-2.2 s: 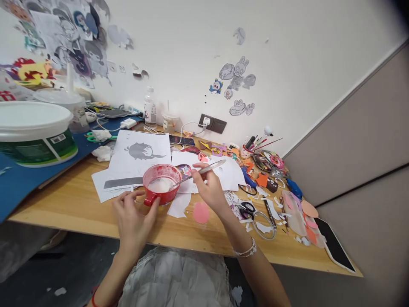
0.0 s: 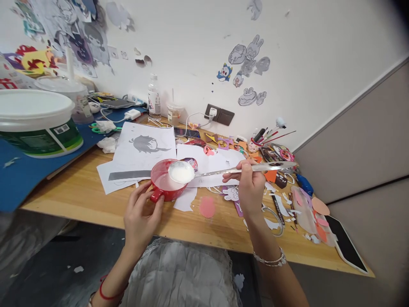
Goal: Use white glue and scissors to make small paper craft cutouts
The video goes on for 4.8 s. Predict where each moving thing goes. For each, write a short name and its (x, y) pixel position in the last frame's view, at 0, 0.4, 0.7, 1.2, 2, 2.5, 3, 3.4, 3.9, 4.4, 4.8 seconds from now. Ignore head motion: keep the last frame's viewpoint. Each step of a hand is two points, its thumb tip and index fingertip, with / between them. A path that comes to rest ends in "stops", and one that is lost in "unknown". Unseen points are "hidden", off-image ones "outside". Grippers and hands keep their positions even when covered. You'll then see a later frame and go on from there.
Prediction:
long metal ladle: (231, 171) (224, 174) (229, 176) (277, 221) (256, 246) (257, 244) (263, 234) (258, 230) (256, 228) (260, 230) (253, 221)
left hand: (162, 197)/(159, 193) (162, 197)/(159, 195) (160, 197)/(153, 193) (158, 200)/(142, 191) (147, 206)/(136, 202) (146, 206)/(136, 203) (146, 205)/(136, 204) (146, 205)/(136, 205) (147, 204)/(138, 203) (147, 204)/(139, 203) (147, 204)/(143, 204)
right hand: (244, 160)/(238, 169) (239, 165)/(232, 172) (244, 166)/(237, 174) (284, 212)/(276, 216) (259, 248)/(252, 246) (265, 247)/(257, 246) (277, 233)/(267, 235) (271, 228)/(261, 231) (272, 223)/(261, 228) (276, 222)/(263, 229) (269, 217)/(256, 222)

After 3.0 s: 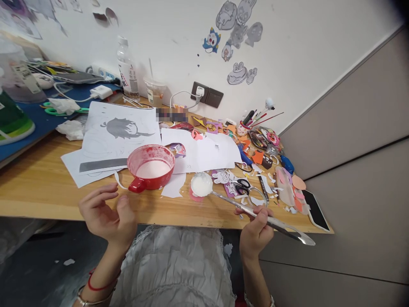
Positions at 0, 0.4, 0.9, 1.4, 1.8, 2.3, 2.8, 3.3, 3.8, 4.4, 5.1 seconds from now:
long metal ladle: (251, 211) (245, 208) (243, 207) (247, 208) (241, 200) (245, 202) (244, 204) (242, 205) (240, 207) (243, 201) (240, 197)
left hand: (128, 196)/(115, 196) (128, 196)/(116, 197) (129, 194)/(117, 194) (129, 194)/(119, 194) (129, 194)/(124, 195) stops
right hand: (264, 210)/(255, 213) (259, 206)/(249, 209) (260, 201)/(249, 207) (264, 200)/(251, 207) (257, 196)/(245, 202) (259, 198)/(247, 203) (257, 202)/(247, 206) (251, 203)/(241, 206) (249, 208)/(240, 210) (262, 197)/(248, 203) (259, 194)/(246, 200)

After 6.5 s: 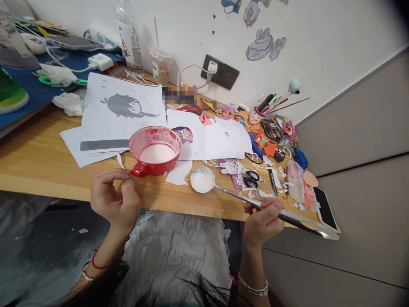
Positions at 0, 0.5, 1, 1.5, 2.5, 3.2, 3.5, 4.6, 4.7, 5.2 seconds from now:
long metal ladle: (260, 204) (261, 211) (260, 220) (262, 211) (251, 201) (269, 206) (257, 206) (255, 182) (254, 185) (253, 188)
right hand: (276, 200)/(261, 205) (279, 212)/(263, 215) (276, 225)/(259, 225) (279, 211)/(264, 214) (274, 198)/(258, 204) (287, 203)/(270, 208) (276, 200)/(261, 207) (282, 177)/(264, 184) (282, 178)/(265, 187) (282, 178)/(265, 188)

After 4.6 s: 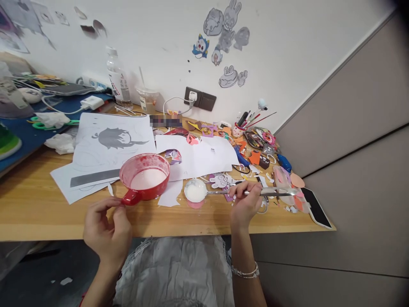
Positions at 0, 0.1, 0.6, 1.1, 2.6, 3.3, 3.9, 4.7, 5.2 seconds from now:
long metal ladle: (240, 193) (239, 195) (238, 198) (254, 209) (241, 200) (246, 200) (238, 197) (238, 191) (245, 199)
right hand: (260, 184)/(247, 193) (260, 185)/(248, 196) (260, 185)/(249, 196) (274, 197)/(260, 208) (266, 193)/(251, 202) (268, 192)/(254, 201) (260, 192)/(245, 200) (256, 184)/(242, 194) (266, 189)/(253, 199)

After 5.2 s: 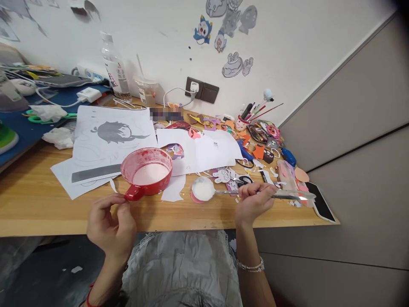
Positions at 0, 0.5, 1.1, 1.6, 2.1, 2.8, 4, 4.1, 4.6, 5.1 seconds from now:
long metal ladle: (251, 194) (251, 192) (239, 181) (236, 185) (245, 186) (258, 200) (269, 216) (278, 216) (250, 198) (249, 200)
right hand: (274, 184)/(259, 194) (273, 183)/(257, 193) (259, 171)/(247, 182) (258, 174)/(246, 186) (268, 179)/(253, 188) (280, 193)/(260, 202) (298, 216)/(276, 222) (308, 214)/(284, 220) (273, 190)/(254, 199) (267, 192)/(248, 200)

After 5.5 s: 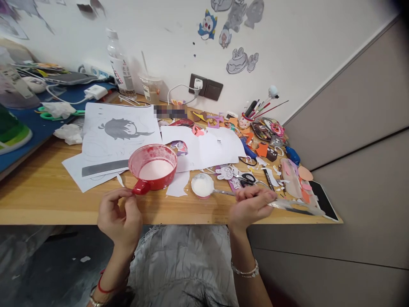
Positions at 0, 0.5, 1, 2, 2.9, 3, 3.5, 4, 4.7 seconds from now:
long metal ladle: (254, 199) (293, 211) (305, 220) (302, 220) (299, 219) (299, 218) (302, 220) (305, 223) (263, 195)
left hand: (132, 195)/(129, 194) (174, 204)/(173, 201) (202, 194)/(200, 192) (207, 195)/(204, 193) (210, 196)/(205, 195) (209, 196)/(205, 195) (211, 184)/(202, 185) (205, 182)/(201, 188) (185, 199)/(181, 206)
right hand: (274, 190)/(256, 199) (331, 213)/(302, 215) (341, 224)/(314, 227) (336, 222)/(311, 225) (332, 219)/(308, 224) (332, 219)/(309, 224) (334, 221)/(313, 225) (338, 223)/(315, 228) (288, 189)/(267, 198)

